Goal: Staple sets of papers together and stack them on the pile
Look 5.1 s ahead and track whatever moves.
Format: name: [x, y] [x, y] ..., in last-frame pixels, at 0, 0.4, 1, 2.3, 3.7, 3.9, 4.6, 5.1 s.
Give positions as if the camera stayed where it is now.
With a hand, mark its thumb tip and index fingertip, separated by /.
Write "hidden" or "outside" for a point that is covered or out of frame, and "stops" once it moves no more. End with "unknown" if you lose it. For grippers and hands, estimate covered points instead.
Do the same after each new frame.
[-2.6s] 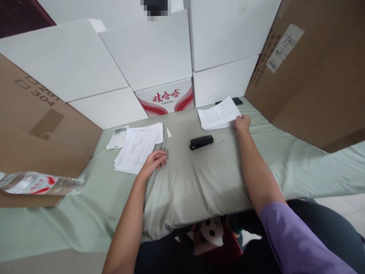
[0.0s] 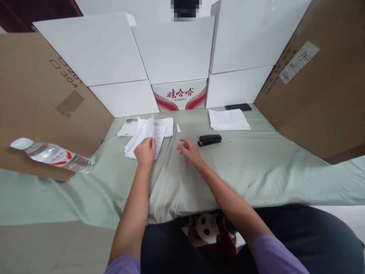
white paper set with QR code: [145, 135] [187, 135] [187, 136] [184, 138] [184, 143] [186, 160] [186, 139] [189, 144]
left hand: [154, 139]/[155, 140] [172, 144]/[172, 143] [160, 146]/[153, 140] [148, 140]/[147, 138] [166, 139]/[168, 142] [172, 145]/[173, 146] [167, 139]/[166, 134] [176, 145]/[176, 143]
right hand: [179, 144]/[178, 139] [189, 140]/[187, 136] [194, 140]/[191, 134] [190, 140]/[188, 135] [203, 129]/[201, 122] [197, 138]/[193, 137] [197, 137]/[196, 138] [207, 139]/[207, 143]

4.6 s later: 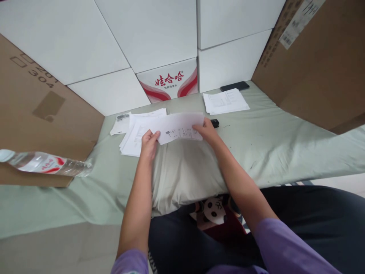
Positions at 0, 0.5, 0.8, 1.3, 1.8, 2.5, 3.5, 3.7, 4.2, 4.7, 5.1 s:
white paper set with QR code: [180, 128] [183, 133] [184, 133] [185, 132] [191, 144] [202, 153] [207, 154] [208, 154] [208, 154] [209, 154] [211, 153]
left hand: [159, 131]/[159, 126] [171, 137]/[171, 134] [174, 138]/[173, 133] [177, 139]/[175, 135] [176, 145]/[176, 143] [181, 147]/[179, 152] [184, 148]/[181, 156] [184, 149]/[180, 156] [185, 148]/[180, 156] [184, 148]/[180, 155] [186, 147]/[185, 152]
right hand: [191, 125]/[191, 126] [203, 126]/[203, 129] [204, 126]/[206, 129] [205, 125]/[208, 129] [205, 119]/[200, 125] [211, 142]/[208, 142] [219, 144]/[214, 142] [219, 143]/[214, 141] [220, 144]/[215, 142] [221, 142]/[216, 140] [223, 142]/[218, 140]

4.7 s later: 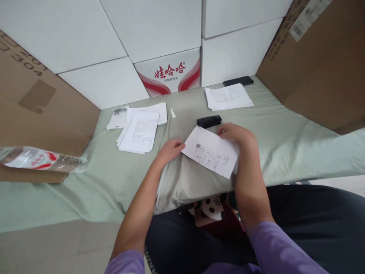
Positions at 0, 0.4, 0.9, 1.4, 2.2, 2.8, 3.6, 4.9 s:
left hand: [185, 145]/[181, 152] [186, 144]/[186, 149] stops
right hand: [223, 140]/[218, 138] [225, 139]/[221, 137] [222, 117]/[223, 118] [197, 109]/[196, 111] [197, 113]/[193, 113] [197, 114]/[193, 114] [196, 112]/[195, 113] [195, 113]/[191, 110]

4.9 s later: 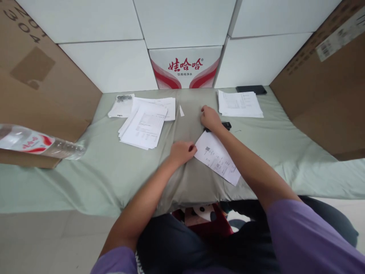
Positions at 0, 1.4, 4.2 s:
white paper set with QR code: [219, 157] [193, 137] [240, 101]
left hand: [194, 146]/[192, 150] [168, 131]/[168, 134] [167, 133]/[156, 123]
right hand: [205, 115]/[201, 111] [196, 112]/[196, 116] [262, 106]/[259, 104]

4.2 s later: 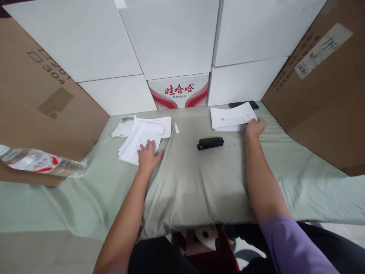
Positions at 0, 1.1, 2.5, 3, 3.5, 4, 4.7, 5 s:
white printed form set: [143, 142] [143, 138] [177, 140] [187, 134] [170, 140] [167, 138] [165, 134] [168, 144]
left hand: [162, 150]/[153, 141] [156, 148]/[150, 141] [159, 150]/[153, 142] [148, 150]/[148, 150] [165, 150]/[166, 144] [153, 143]/[155, 140] [146, 144]/[143, 134] [149, 145]/[149, 138]
right hand: [254, 120]/[251, 118] [194, 132]/[193, 124] [183, 141]/[181, 139] [194, 138]/[193, 132] [177, 142]/[174, 140] [178, 142]/[177, 140] [188, 134]/[186, 133] [188, 135]/[187, 134]

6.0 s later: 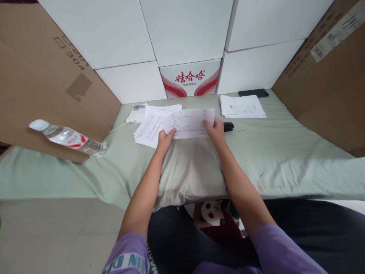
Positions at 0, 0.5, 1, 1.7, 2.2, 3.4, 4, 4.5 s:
white printed form set: [189, 123] [180, 117] [194, 133] [209, 157] [214, 156] [220, 156] [218, 156] [217, 155]
left hand: [177, 129]/[176, 126] [169, 125]/[168, 125] [174, 126]/[176, 132] [196, 142]/[196, 143] [199, 138]/[199, 142] [200, 142]/[202, 140] stops
right hand: [204, 121]/[203, 122] [198, 122]/[197, 123] [209, 118]/[208, 118] [229, 155]/[224, 152] [231, 152]/[231, 151] [251, 134]/[253, 130] [209, 112]/[208, 114] [208, 113]/[209, 115]

